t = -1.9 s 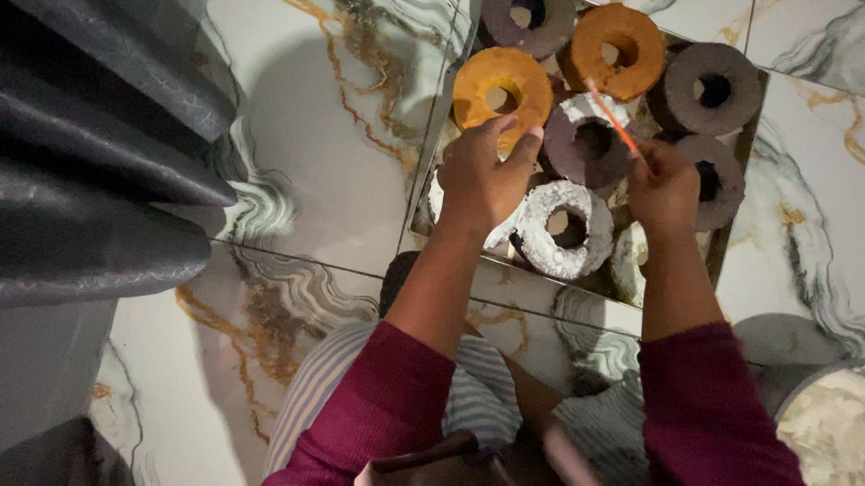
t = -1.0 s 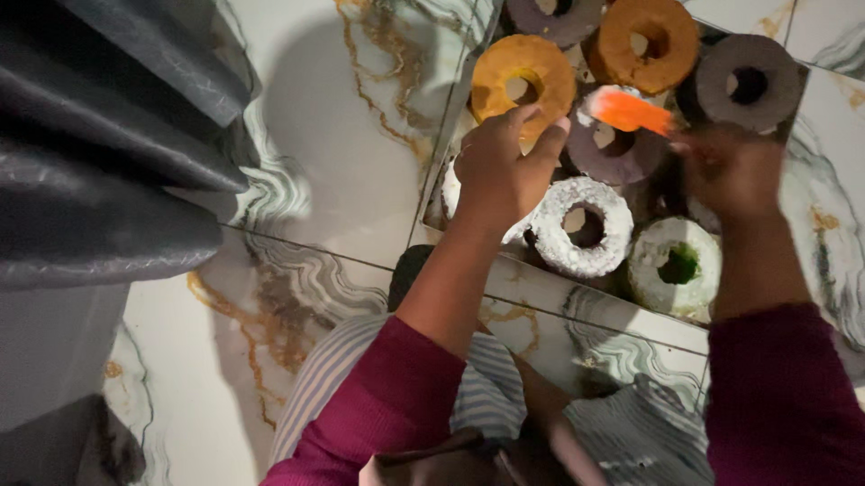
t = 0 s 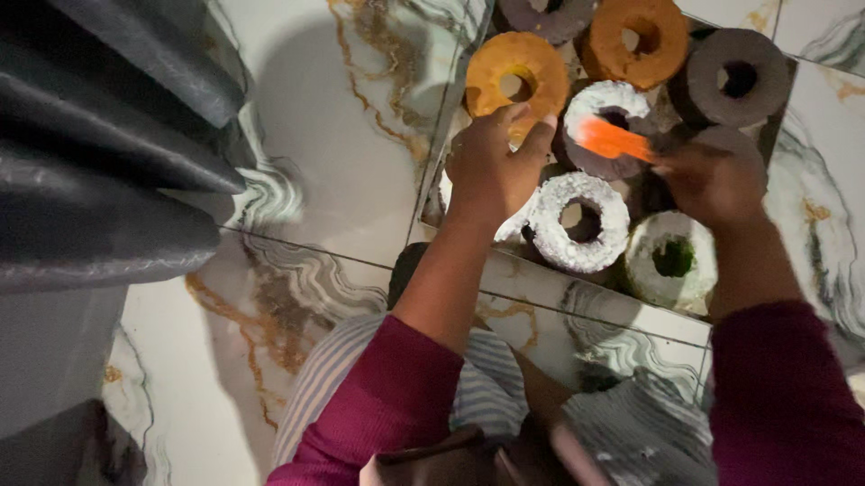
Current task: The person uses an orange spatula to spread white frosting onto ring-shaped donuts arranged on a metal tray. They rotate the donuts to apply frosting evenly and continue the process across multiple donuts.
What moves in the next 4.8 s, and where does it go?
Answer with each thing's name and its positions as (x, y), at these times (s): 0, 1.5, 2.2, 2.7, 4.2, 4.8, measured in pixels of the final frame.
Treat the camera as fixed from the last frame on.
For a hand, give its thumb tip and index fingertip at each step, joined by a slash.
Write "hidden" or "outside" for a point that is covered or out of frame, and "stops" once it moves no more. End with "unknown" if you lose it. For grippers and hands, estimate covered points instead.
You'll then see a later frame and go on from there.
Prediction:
small orange spatula: (629, 143) (655, 135) (674, 148) (639, 122) (626, 214) outside
left hand: (554, 118)/(525, 101) (555, 130)/(527, 109) (558, 132)/(531, 114) (552, 138)/(525, 119) (549, 130)/(525, 115) (639, 265)/(627, 236)
right hand: (672, 175)/(665, 166) (666, 172)/(669, 169) (660, 191)/(677, 181) (651, 163)/(657, 162) (633, 253)/(635, 238) outside

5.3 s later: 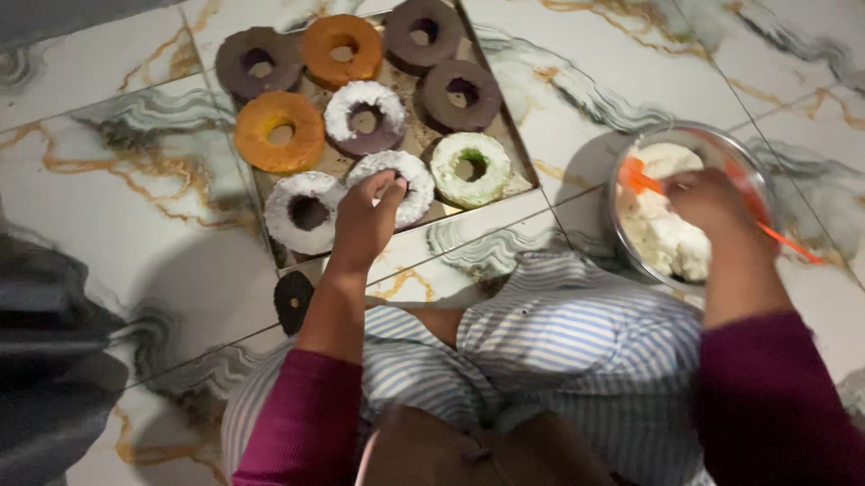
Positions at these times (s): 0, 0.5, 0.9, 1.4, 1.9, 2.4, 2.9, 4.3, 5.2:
small orange spatula: (649, 184) (494, 139) (372, 131) (348, 122) (338, 118) (375, 116) (397, 106) (368, 125) (347, 127)
left hand: (400, 183)/(389, 175) (277, 147)/(278, 147) (255, 127)/(246, 130) (263, 124)/(253, 129) (265, 125)/(252, 128) (265, 123)/(253, 128) (272, 128)/(260, 131) stops
right hand: (670, 192)/(667, 187) (534, 155)/(524, 147) (409, 141)/(398, 135) (385, 133)/(375, 125) (366, 124)/(363, 121) (413, 124)/(405, 122) (434, 122)/(430, 119) (399, 152)/(402, 147) (369, 132)/(376, 131)

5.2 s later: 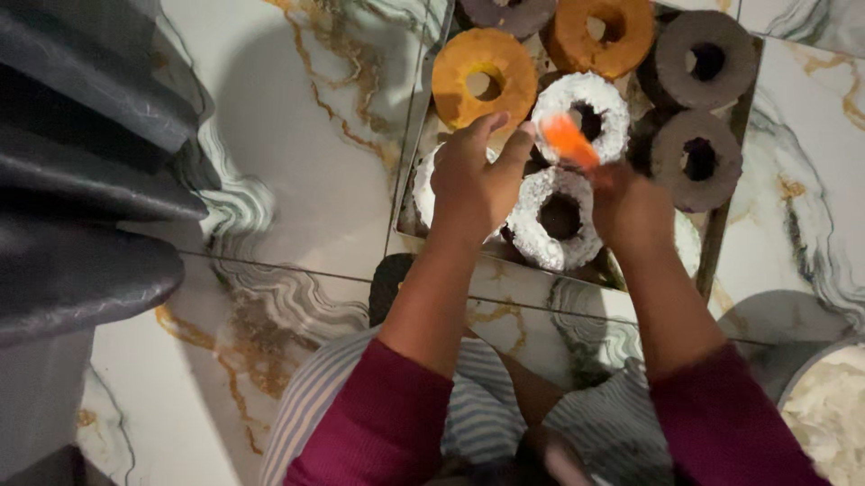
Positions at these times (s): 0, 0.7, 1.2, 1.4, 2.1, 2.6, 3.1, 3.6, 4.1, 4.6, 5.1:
small orange spatula: (574, 146) (632, 176) (584, 190) (587, 192) (578, 174) (596, 108) (626, 173) (586, 201) (585, 195) (860, 449) (763, 385)
left hand: (534, 126)/(504, 111) (528, 127)/(501, 109) (524, 120)/(501, 103) (523, 114)/(498, 99) (526, 111)/(501, 94) (530, 113)/(505, 99) (525, 114)/(501, 99) (526, 113)/(503, 98) (535, 132)/(512, 113) (570, 208)/(558, 190) (556, 209)/(540, 188)
right hand: (596, 171)/(600, 171) (647, 210)/(648, 206) (594, 239)/(588, 232) (604, 231)/(600, 212) (608, 218)/(591, 196) (621, 152)/(611, 131) (628, 216)/(625, 202) (603, 245)/(601, 224) (598, 244)/(600, 225) outside (799, 412)/(789, 405)

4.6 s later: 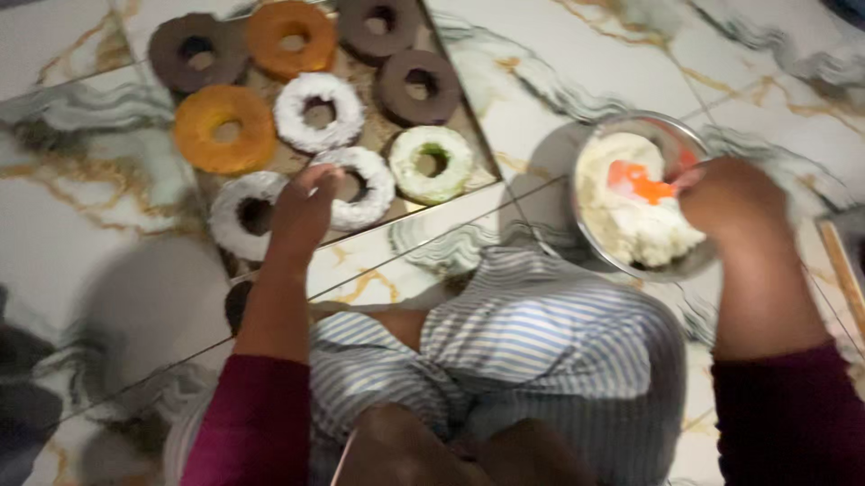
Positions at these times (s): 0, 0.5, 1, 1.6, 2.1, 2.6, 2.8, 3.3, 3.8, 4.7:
small orange spatula: (651, 188) (594, 195) (651, 161) (438, 70) (441, 79) (457, 97) (453, 98) (426, 87) (425, 92) (455, 65)
left hand: (338, 179)/(333, 173) (335, 186)/(324, 180) (329, 181)/(313, 174) (316, 167)/(298, 162) (314, 159)/(295, 155) stops
right hand: (685, 195)/(677, 191) (623, 195)/(619, 195) (677, 182)/(665, 176) (466, 96)/(456, 82) (465, 97)/(457, 82) (477, 117)/(467, 106) (479, 114)/(470, 105) (462, 105)/(449, 94) (459, 96)/(447, 88) (476, 86)/(467, 79)

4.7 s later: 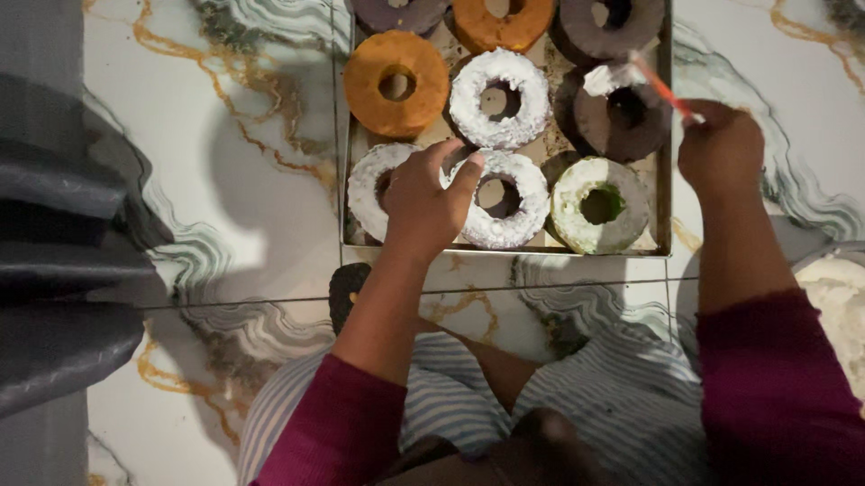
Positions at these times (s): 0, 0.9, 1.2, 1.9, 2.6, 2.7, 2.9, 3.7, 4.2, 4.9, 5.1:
small orange spatula: (665, 92) (632, 81) (647, 73) (667, 84) (684, 135) (688, 125) (663, 86) (637, 111) (631, 140) (681, 146) outside
right hand: (678, 127)/(671, 114) (689, 111)/(672, 92) (695, 109)/(678, 93) (712, 108)/(692, 91) (715, 161)/(702, 143) (724, 154)/(713, 137) (686, 128)/(675, 110) (674, 130)/(659, 122) (663, 176)/(652, 170) (716, 186)/(708, 167) (840, 254)/(831, 233)

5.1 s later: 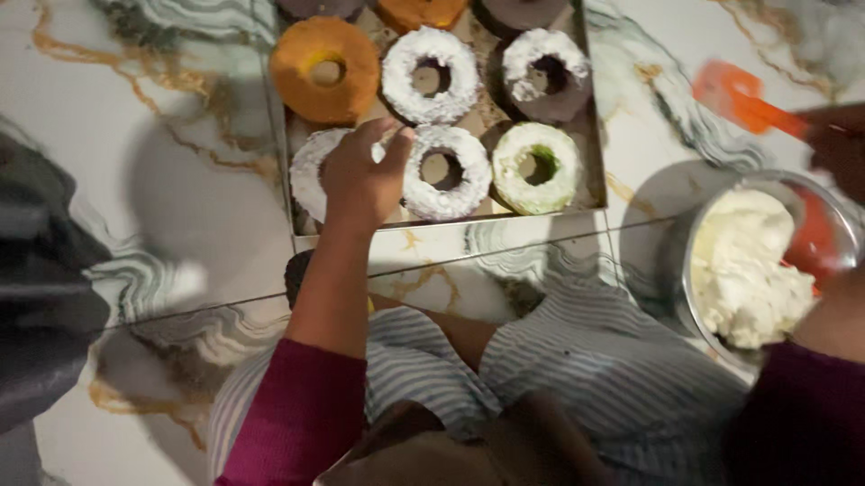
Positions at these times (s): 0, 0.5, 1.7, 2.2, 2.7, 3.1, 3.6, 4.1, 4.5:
small orange spatula: (757, 111) (745, 207) (597, 80) (597, 61) (591, 94) (574, 103) (578, 120) (563, 114) (563, 119)
right hand: (745, 172)/(736, 156) (817, 286)/(809, 272) (620, 118)/(608, 102) (616, 96)/(613, 77) (613, 139)/(601, 115) (597, 156)/(588, 135) (596, 164)/(590, 141) (596, 147)/(586, 128) (597, 159)/(588, 137)

